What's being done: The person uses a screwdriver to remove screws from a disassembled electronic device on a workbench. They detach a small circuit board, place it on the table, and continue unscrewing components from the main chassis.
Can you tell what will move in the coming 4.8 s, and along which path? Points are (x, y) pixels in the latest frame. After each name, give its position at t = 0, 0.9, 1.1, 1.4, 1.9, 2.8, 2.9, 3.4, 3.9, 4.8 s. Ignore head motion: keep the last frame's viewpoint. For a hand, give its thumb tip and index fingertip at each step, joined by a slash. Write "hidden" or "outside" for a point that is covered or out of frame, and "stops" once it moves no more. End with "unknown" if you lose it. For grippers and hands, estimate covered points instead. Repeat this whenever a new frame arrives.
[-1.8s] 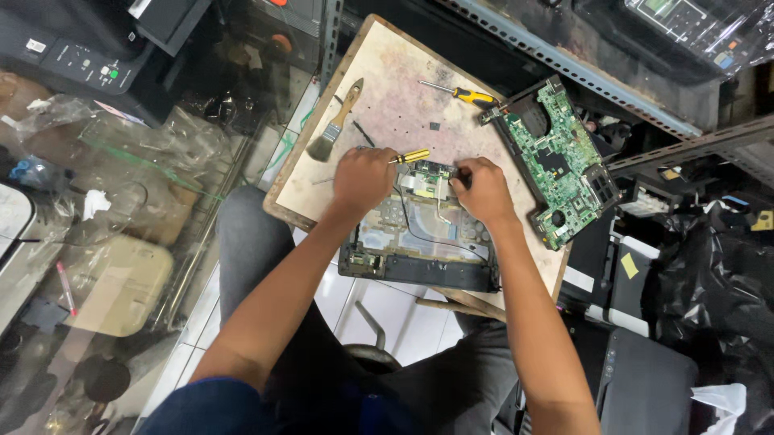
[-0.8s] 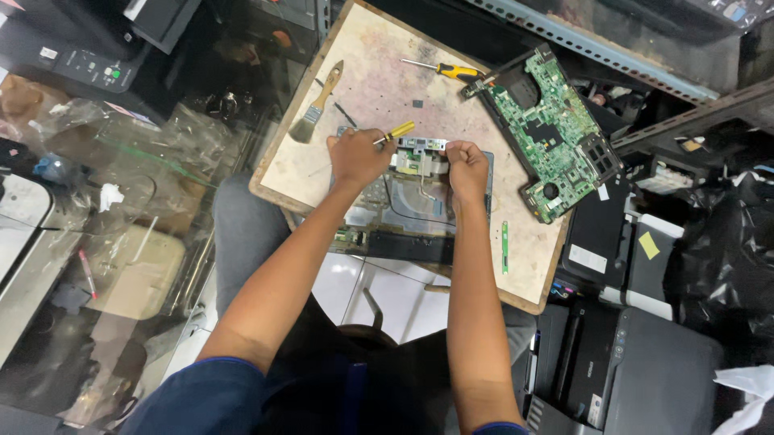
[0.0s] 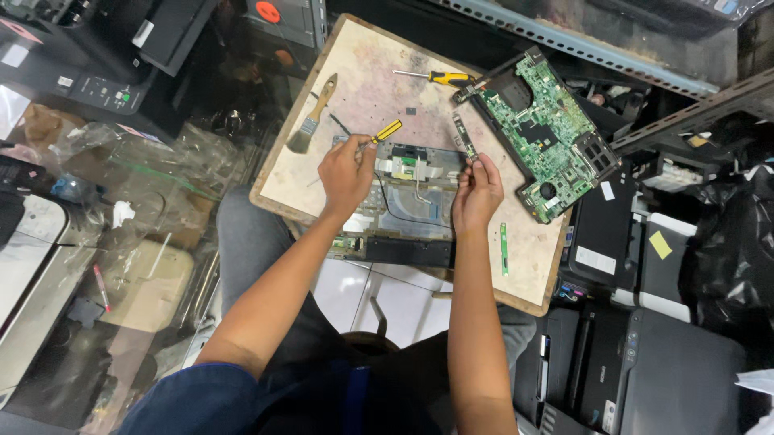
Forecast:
yellow-handled long screwdriver: (376, 138) (381, 151) (382, 150) (383, 158) (378, 160) (369, 153) (369, 153) (369, 152) (365, 137) (365, 180)
small narrow circuit board: (464, 137) (460, 140) (461, 139) (454, 138) (447, 128) stops
touchpad module with ribbon cables: (408, 168) (408, 168) (408, 168) (408, 168) (408, 168) (408, 170) (409, 169) (450, 146) (444, 176) (415, 194)
left hand: (371, 146)/(370, 145) (375, 158)/(373, 156) (374, 157)/(372, 155) (377, 166)/(375, 165) (369, 164)/(368, 160) (364, 162)/(357, 158) (364, 162)/(356, 158) (366, 162)/(359, 158) (366, 155)/(360, 151) (388, 181)/(396, 179)
right hand: (475, 162)/(482, 155) (465, 163)/(472, 156) (466, 164)/(473, 157) (461, 161)/(467, 152) (463, 145)/(459, 135) (433, 168)/(438, 169) (433, 167)/(437, 167) (478, 150)/(479, 149) (468, 189)/(474, 189) (432, 205)/(437, 207)

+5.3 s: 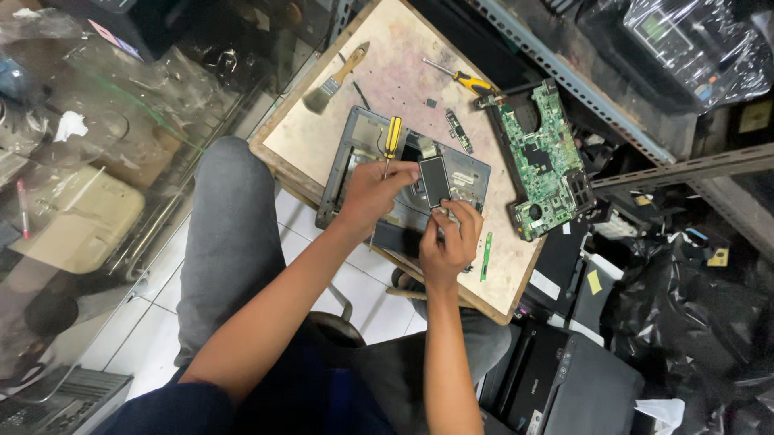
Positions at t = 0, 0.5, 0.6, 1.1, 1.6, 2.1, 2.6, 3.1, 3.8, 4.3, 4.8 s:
yellow-handled long screwdriver: (389, 152) (405, 148) (406, 148) (368, 149) (396, 179) (406, 154) (436, 213) (496, 201) (468, 211) (492, 216) (466, 180)
touchpad module with ribbon cables: (434, 179) (445, 176) (445, 174) (440, 201) (434, 216) (433, 193) (412, 204) stops
left hand: (416, 174)/(418, 168) (440, 176)/(437, 165) (442, 176)/(437, 162) (401, 172)/(395, 164) (411, 205)/(407, 202) (401, 174)/(395, 182) (421, 225)/(421, 231) (327, 172)/(335, 159) (319, 204)/(319, 190) (322, 232)/(317, 216) (374, 166)/(372, 163)
right hand: (437, 205)/(432, 211) (446, 204)/(439, 209) (448, 201)/(441, 208) (468, 216)/(477, 213) (458, 221)/(471, 216) (468, 201)/(459, 195) (458, 211)/(448, 204) (520, 194)/(512, 198) (488, 203)/(480, 204) (511, 209)/(503, 211) (461, 179)/(468, 172)

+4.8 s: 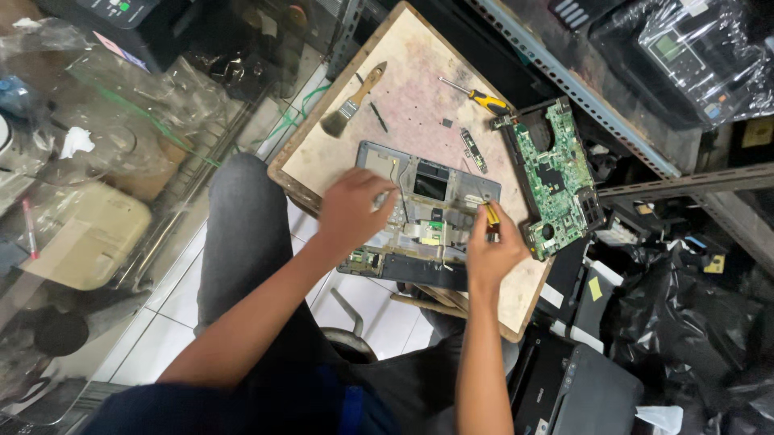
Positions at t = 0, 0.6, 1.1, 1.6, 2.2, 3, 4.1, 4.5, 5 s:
yellow-handled long screwdriver: (489, 208) (475, 216) stops
left hand: (397, 194)/(396, 190) (444, 146)/(440, 148) (414, 124)/(412, 120) (441, 130)/(435, 126) (422, 112)/(417, 116) (372, 85)/(383, 96) (432, 133)/(442, 101) (434, 122)/(437, 92) (428, 90)/(424, 60)
right hand: (483, 207)/(491, 201) (477, 221)/(483, 216) (474, 224)/(480, 218) (474, 225)/(476, 221) stops

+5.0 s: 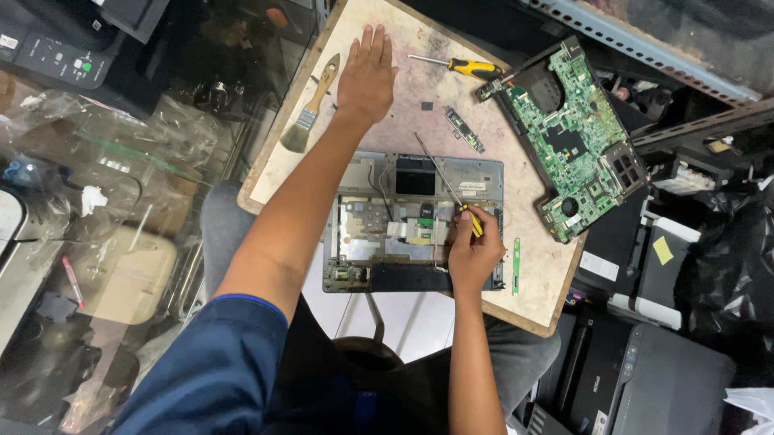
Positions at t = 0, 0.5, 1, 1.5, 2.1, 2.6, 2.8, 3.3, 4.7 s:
yellow-handled long screwdriver: (464, 209) (467, 207) (479, 212) (489, 210) (484, 225) (491, 228) (495, 229) (503, 236) (491, 235)
touchpad module with ribbon cables: (420, 230) (420, 230) (420, 230) (420, 230) (420, 230) (420, 230) (420, 230) (420, 230) (440, 245)
left hand: (397, 68)/(387, 35) (404, 66)/(391, 33) (430, 224)/(415, 182) (440, 215)/(431, 175) (434, 206)/(436, 189) (403, 184)/(417, 175) (401, 183)/(411, 176) (425, 244)/(440, 208) (429, 242)/(433, 226)
right hand: (467, 215)/(468, 209) (471, 213)/(470, 207) (482, 213)/(481, 210) (490, 212)/(493, 208) (481, 227)/(482, 214) (489, 220)/(491, 213) (492, 221)/(492, 216) (508, 227)/(503, 223) (490, 226)/(489, 223)

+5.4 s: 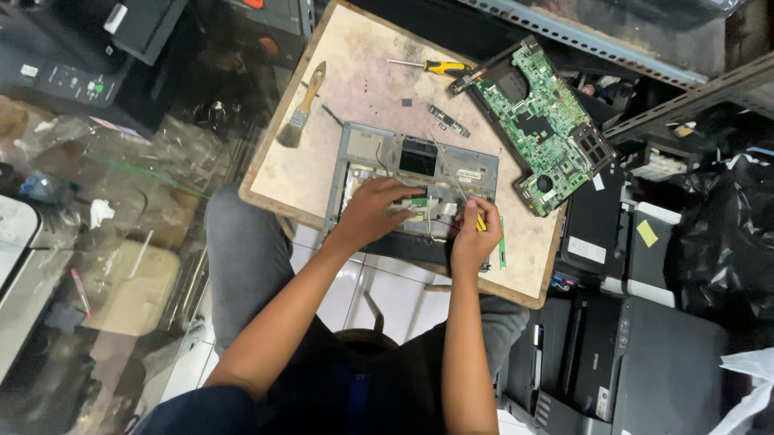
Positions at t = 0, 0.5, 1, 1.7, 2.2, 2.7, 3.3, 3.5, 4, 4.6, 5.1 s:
yellow-handled long screwdriver: (474, 210) (480, 212) (479, 213) (485, 217) (485, 214) (483, 216) (481, 210) (501, 213) (543, 208) (547, 185) (528, 207)
touchpad module with ribbon cables: (418, 204) (412, 194) (412, 197) (419, 177) (462, 112) (466, 104) (464, 125) stops
left hand: (412, 213)/(421, 191) (405, 195)/(407, 182) (404, 196)/(410, 184) (395, 171)/(399, 160) (464, 74)/(486, 85) (483, 75)/(501, 59) (423, 212)/(425, 188) (421, 214)/(423, 188) (416, 215)/(418, 189) (416, 217)/(419, 189) (413, 214)/(419, 201)
right hand: (471, 201)/(469, 198) (477, 201)/(475, 199) (476, 203)/(475, 200) (483, 204)/(482, 201) (483, 205)/(478, 203) (483, 206)/(479, 205) (474, 203)/(477, 201) (496, 204)/(497, 202) (546, 201)/(544, 196) (555, 175)/(555, 180) (530, 196)/(535, 207)

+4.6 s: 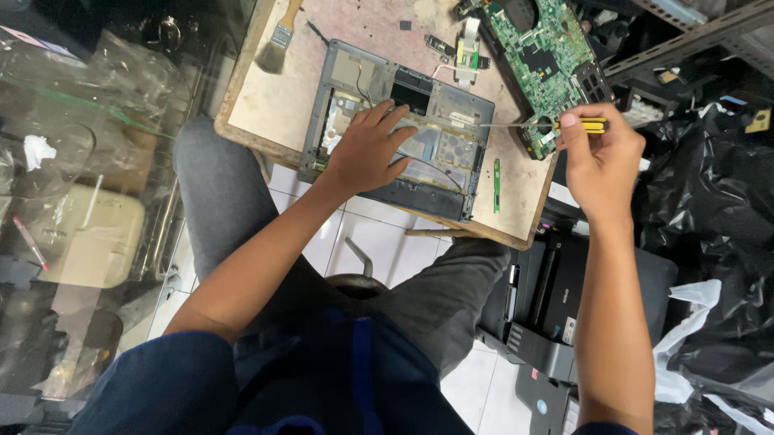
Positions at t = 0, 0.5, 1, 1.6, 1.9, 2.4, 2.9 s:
yellow-handled long screwdriver: (558, 124) (533, 149) (521, 156) (510, 163) (487, 166) (473, 153) (441, 142)
left hand: (410, 159)/(414, 128) (407, 156)/(412, 142) (407, 157)/(404, 152) (402, 150)/(402, 149) (396, 123)/(403, 119) (344, 140)/(353, 127) (327, 134)/(354, 117)
right hand: (568, 114)/(566, 119) (537, 137)/(540, 148) (525, 144)/(527, 153) (514, 152)/(516, 161) (487, 157)/(491, 163) (478, 143)/(477, 146) (437, 137)/(435, 141)

